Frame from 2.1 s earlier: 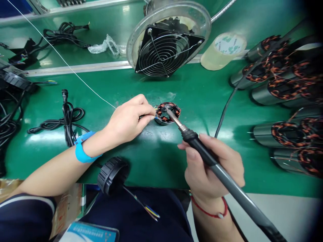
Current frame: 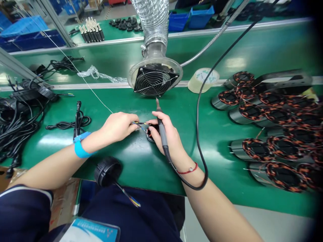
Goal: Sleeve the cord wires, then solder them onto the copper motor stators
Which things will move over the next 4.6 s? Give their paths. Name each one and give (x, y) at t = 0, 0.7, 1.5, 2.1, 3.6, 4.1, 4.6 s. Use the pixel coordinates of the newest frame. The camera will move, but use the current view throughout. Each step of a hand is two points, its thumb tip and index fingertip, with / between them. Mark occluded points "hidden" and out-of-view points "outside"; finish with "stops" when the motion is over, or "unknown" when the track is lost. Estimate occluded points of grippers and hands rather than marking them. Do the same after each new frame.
soldering iron: (162, 131) (163, 131) (162, 130) (163, 129) (162, 137) (158, 137) (171, 135)
copper-wound motor stator: (151, 133) (151, 135) (151, 134) (151, 137) (149, 136) (150, 135) (131, 114)
black power cord with round cap: (78, 124) (104, 138) (84, 124) (83, 123) (114, 133) (105, 133) (116, 113)
left hand: (137, 126)/(136, 127) (147, 126)/(145, 128) (146, 125)/(144, 127) (144, 126)/(139, 130) (143, 125)/(138, 130) (140, 130)/(136, 136) (126, 100)/(125, 105)
right hand: (151, 128)/(151, 114) (153, 127)/(152, 113) (155, 130)/(153, 116) (148, 126)/(149, 112) (151, 132)/(152, 117) (149, 134)/(148, 122) (159, 132)/(164, 118)

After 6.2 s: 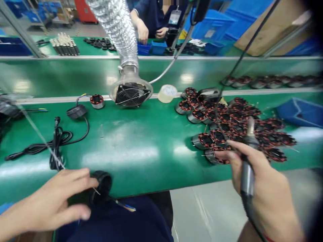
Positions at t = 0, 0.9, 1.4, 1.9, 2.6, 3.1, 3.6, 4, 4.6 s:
soldering iron: (248, 168) (138, 148) (142, 145) (143, 146) (147, 142) (145, 143) (156, 145) (182, 156) (172, 165)
copper-wound motor stator: (215, 156) (134, 143) (135, 145) (135, 145) (139, 141) (138, 142) (142, 138) stops
black power cord with round cap: (99, 187) (119, 172) (119, 172) (119, 172) (119, 172) (119, 172) (119, 172) (123, 170) (128, 168)
thin silver solder wire: (38, 131) (45, 96) stops
left hand: (89, 208)/(96, 187) (125, 135)/(122, 138) (121, 135)/(120, 139) (124, 132)/(126, 135) (129, 135)/(130, 141) (133, 148)/(132, 154) (132, 137)/(128, 142) (129, 156)/(125, 162) (146, 159)/(143, 165)
right hand: (228, 154)/(227, 142) (133, 150)/(127, 147) (131, 152)/(130, 135) (131, 152)/(131, 135) (134, 147)/(137, 130) (135, 149)/(134, 131) (138, 148)/(146, 127) (161, 154)/(168, 138) (155, 163)/(162, 147)

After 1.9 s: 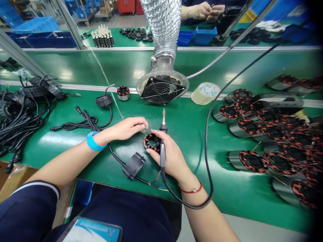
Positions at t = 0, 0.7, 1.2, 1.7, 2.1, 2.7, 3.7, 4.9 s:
soldering iron: (163, 147) (169, 143) (166, 144) (182, 150) (214, 172) (198, 178) (180, 142) (183, 164)
copper-wound motor stator: (152, 143) (158, 140) (157, 140) (163, 137) stops
black power cord with round cap: (134, 166) (134, 166) (134, 166) (134, 166) (138, 165) (143, 164) (131, 146) (132, 148)
thin silver solder wire: (103, 75) (103, 75) (103, 75) (103, 75) (103, 75) (103, 75) (103, 75) (104, 94)
left hand: (144, 127)/(146, 130) (150, 131)/(149, 137) (152, 145)/(149, 152) (154, 135)/(149, 139) (146, 153)/(142, 158) (165, 162)/(159, 166) (145, 133)/(144, 136) (143, 131)/(144, 135)
right hand: (148, 149)/(152, 131) (152, 145)/(159, 128) (153, 147)/(156, 128) (158, 147)/(173, 126) (184, 161)/(198, 145) (175, 169)/(189, 154) (169, 136)/(172, 121) (169, 154)/(172, 148)

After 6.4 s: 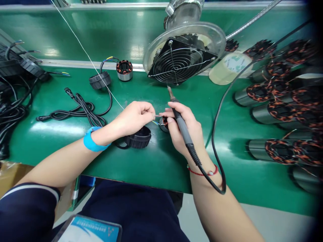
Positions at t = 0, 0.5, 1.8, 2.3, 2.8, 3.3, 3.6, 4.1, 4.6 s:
soldering iron: (183, 128) (180, 127) (217, 154) (208, 169) (204, 168) (206, 169) (209, 168) (189, 129) (182, 128)
copper-wound motor stator: (166, 123) (170, 123) (173, 121) (173, 121) (173, 121) (173, 121) (173, 121) (173, 122) (170, 120)
thin silver solder wire: (91, 62) (84, 57) (97, 63) (105, 69) (104, 71) (103, 67) (102, 66) (100, 59) (99, 57)
left hand: (150, 117)/(151, 121) (153, 114)/(151, 116) (153, 120)/(153, 125) (153, 120)/(154, 125) (154, 119)/(154, 124) (154, 119)/(155, 123) (154, 118)/(154, 123) (154, 118)/(155, 123) (158, 118)/(156, 123)
right hand: (170, 121)/(168, 105) (161, 124)/(170, 106) (190, 139)/(197, 122) (185, 153)/(193, 147) (183, 154)/(190, 147) (184, 155)/(193, 147) (184, 154)/(195, 145) (171, 125)/(179, 105) (171, 121)/(178, 104)

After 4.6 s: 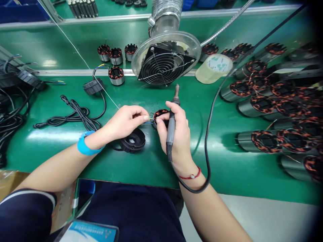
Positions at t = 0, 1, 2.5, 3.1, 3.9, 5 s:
soldering iron: (172, 126) (177, 132) (195, 165) (194, 163) (197, 156) (162, 123)
copper-wound motor stator: (161, 120) (162, 119) (160, 119) (160, 119) (160, 119) (154, 120)
thin silver solder wire: (88, 67) (86, 63) (94, 75) (96, 75) (95, 73) (66, 52)
left hand: (149, 118)/(147, 123) (155, 125)/(156, 125) (147, 119)/(148, 124) (147, 120)/(149, 124) (148, 119)/(149, 123) (142, 126)/(135, 126)
right hand: (161, 121)/(165, 104) (160, 127)/(167, 109) (172, 151)/(179, 145) (172, 150)/(180, 143) (173, 145)/(181, 131) (154, 127)/(151, 108)

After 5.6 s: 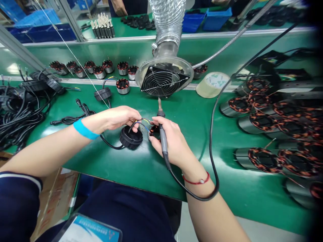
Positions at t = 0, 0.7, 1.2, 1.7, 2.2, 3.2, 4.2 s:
soldering iron: (163, 134) (166, 134) (169, 133) (164, 134) (174, 133) (166, 135) (185, 127)
copper-wound motor stator: (155, 133) (156, 133) (157, 135) (156, 135) (157, 136) (153, 135) (135, 60)
black power cord with round cap: (131, 137) (133, 134) (134, 135) (133, 136) (135, 137) (113, 141) (99, 106)
left hand: (141, 121)/(139, 123) (156, 123)/(151, 124) (154, 122)/(153, 125) (143, 122)/(141, 122) (149, 123)/(150, 122) (146, 126)/(140, 132) (135, 59)/(131, 59)
right hand: (153, 137)/(151, 120) (156, 133)/(154, 117) (160, 130)/(157, 115) (157, 131)/(153, 116) (164, 130)/(162, 113) (158, 131)/(156, 117) (175, 120)/(176, 110)

